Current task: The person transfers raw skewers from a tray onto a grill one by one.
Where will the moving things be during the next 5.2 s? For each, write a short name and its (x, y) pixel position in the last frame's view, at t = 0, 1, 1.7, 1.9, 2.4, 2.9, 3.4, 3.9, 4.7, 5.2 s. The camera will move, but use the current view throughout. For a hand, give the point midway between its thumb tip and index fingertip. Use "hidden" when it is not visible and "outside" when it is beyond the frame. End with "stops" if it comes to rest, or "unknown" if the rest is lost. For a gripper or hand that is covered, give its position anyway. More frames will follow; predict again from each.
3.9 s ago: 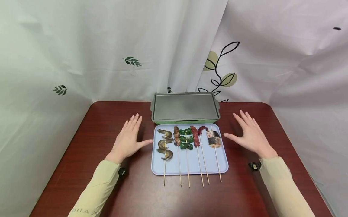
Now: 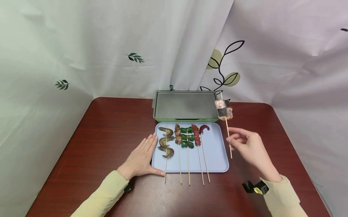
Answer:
fish chunk skewer: (225, 112) (211, 101) stops
right hand: (227, 136) (214, 116) (213, 115) (216, 111) (217, 115) (217, 124) (215, 133) (211, 143) (205, 154) (204, 157)

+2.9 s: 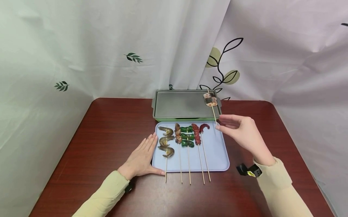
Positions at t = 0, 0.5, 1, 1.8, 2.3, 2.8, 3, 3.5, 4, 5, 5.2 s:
right hand: (216, 123) (215, 132) (211, 141) (206, 153) (204, 156) (204, 159) (203, 159) (204, 160) (205, 160) (207, 158) (207, 157)

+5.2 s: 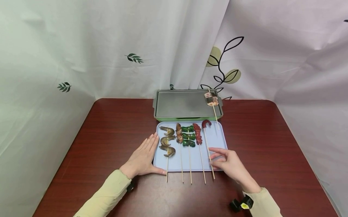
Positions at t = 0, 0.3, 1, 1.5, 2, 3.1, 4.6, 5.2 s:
curled octopus tentacle skewer: (204, 127) (203, 127) (201, 126) (200, 124) (199, 120) (203, 93) (198, 96) (198, 96)
right hand: (208, 157) (208, 157) (207, 160) (206, 159) (206, 156) (207, 124) (199, 116) (200, 112)

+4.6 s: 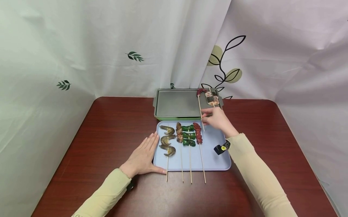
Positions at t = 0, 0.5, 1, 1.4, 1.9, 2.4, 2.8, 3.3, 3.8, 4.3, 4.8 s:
right hand: (200, 115) (201, 112) (202, 113) (203, 116) (205, 123) (206, 134) (206, 142) (203, 150) (200, 155) stops

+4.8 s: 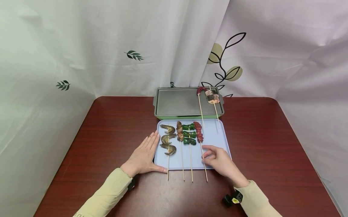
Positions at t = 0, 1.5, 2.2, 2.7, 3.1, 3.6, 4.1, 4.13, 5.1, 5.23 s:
red meat skewer: (200, 136) (201, 137) (200, 135) (197, 134) (193, 131) (195, 116) (198, 100) (198, 98) (194, 100) (194, 100)
right hand: (201, 155) (203, 157) (203, 157) (201, 157) (198, 154) (199, 141) (201, 123) (201, 122) (195, 113) (194, 113)

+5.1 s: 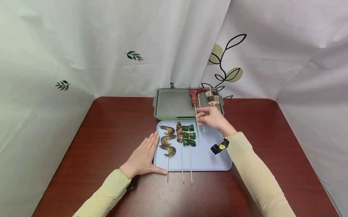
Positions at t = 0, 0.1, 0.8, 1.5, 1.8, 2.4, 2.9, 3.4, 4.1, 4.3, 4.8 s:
right hand: (195, 114) (194, 114) (193, 113) (196, 110) (198, 112) (200, 123) (200, 136) (197, 149) (190, 158) stops

